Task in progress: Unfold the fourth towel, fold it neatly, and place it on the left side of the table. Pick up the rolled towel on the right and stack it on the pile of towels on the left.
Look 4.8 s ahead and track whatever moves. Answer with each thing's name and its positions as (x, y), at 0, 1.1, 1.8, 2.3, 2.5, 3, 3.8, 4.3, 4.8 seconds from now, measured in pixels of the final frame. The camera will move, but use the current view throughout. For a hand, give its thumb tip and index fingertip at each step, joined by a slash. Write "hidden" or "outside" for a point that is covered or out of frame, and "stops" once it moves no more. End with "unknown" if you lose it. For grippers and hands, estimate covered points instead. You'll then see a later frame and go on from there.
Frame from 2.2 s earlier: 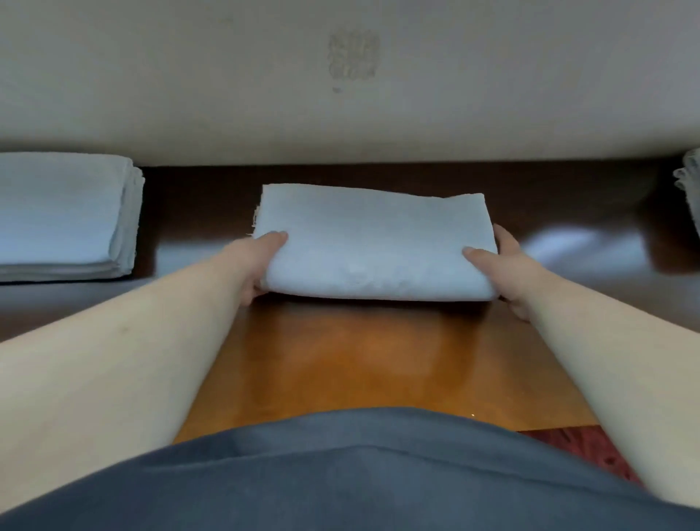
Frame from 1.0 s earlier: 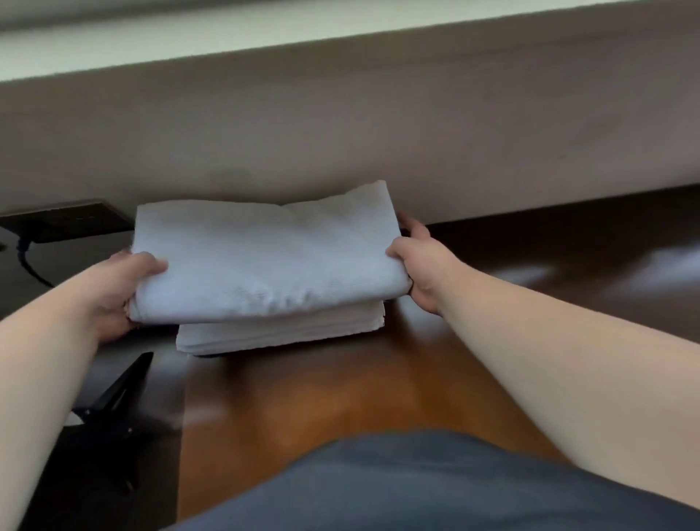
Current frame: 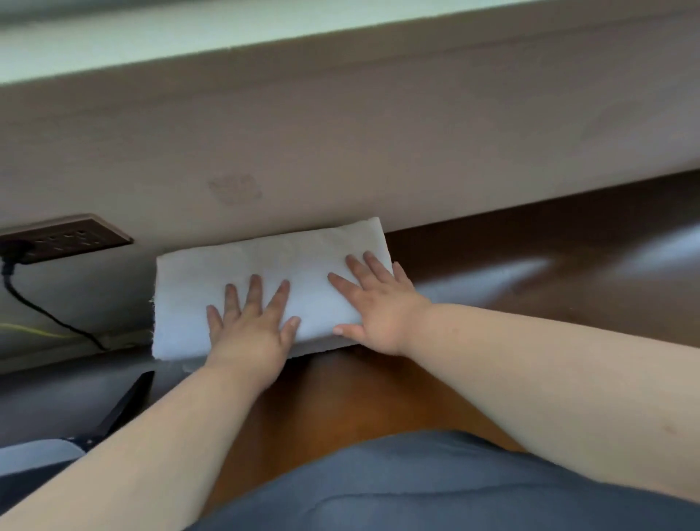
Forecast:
folded white towel: (273, 290) hidden hidden hidden hidden hidden hidden hidden (288, 312)

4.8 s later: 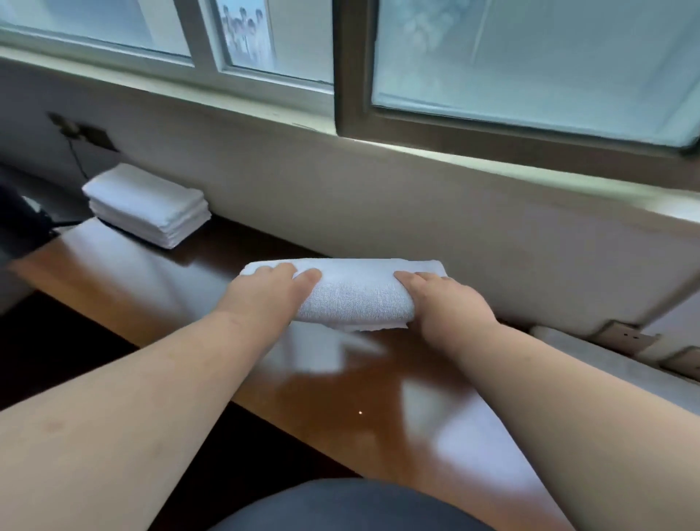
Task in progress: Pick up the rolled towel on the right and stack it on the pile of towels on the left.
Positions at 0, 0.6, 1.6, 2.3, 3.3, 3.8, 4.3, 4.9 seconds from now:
white terry towel: (350, 290) (166, 226) (105, 125) (122, 171) (113, 166) (130, 178) (130, 181) (138, 172)
left hand: (272, 317)/(311, 272) (103, 241)/(129, 201) (63, 130)/(88, 107) (87, 181)/(114, 163) (92, 168)/(110, 156) (114, 159)/(108, 155) (113, 162)/(104, 172) (136, 200)/(146, 186)
right hand: (418, 309)/(397, 268) (219, 237)/(206, 205) (134, 148)/(139, 122) (145, 203)/(146, 171) (140, 179)/(160, 170) (168, 183)/(194, 204) (165, 179)/(177, 212) (188, 266)/(220, 281)

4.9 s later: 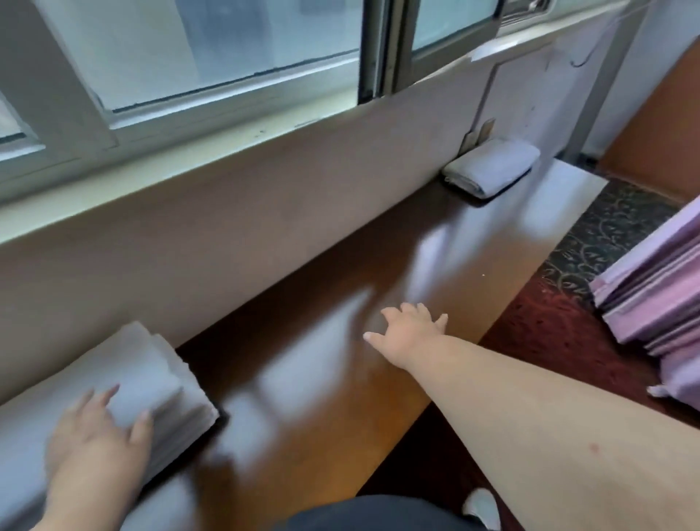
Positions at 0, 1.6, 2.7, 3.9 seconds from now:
white towel with embossed characters: (492, 165) (492, 165) (494, 165) (494, 151)
left hand: (149, 413)/(116, 395) (571, 133)/(543, 119) (504, 181)/(490, 158) (488, 159)/(478, 146)
right hand: (365, 330)/(384, 310) (626, 144)/(623, 126) (526, 168)/(508, 148) (525, 134)/(507, 133)

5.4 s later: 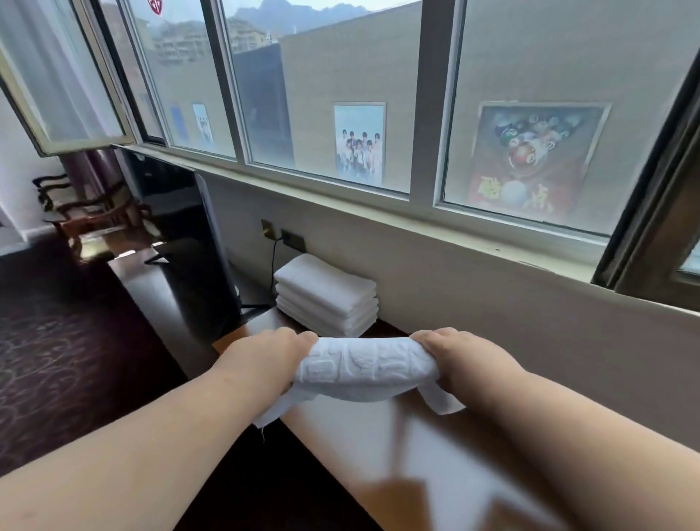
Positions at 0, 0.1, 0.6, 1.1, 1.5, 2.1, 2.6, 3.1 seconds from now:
white towel with embossed characters: (363, 368) (351, 338) (323, 279) (328, 248) (322, 275) (327, 278) (325, 279) (319, 279)
left hand: (280, 377)/(299, 351) (282, 350)/(293, 323) (266, 275)/(281, 265) (288, 232)/(304, 224) (280, 272)/(306, 261) (303, 251)/(297, 254) (299, 248)/(293, 257) (293, 249)/(289, 252)
right hand: (439, 377)/(412, 346) (414, 344)/(393, 318) (362, 281)/(353, 264) (350, 248)/(349, 239) (336, 311)/(338, 276) (357, 277)/(364, 290) (352, 268)/(361, 293) (352, 275)/(366, 298)

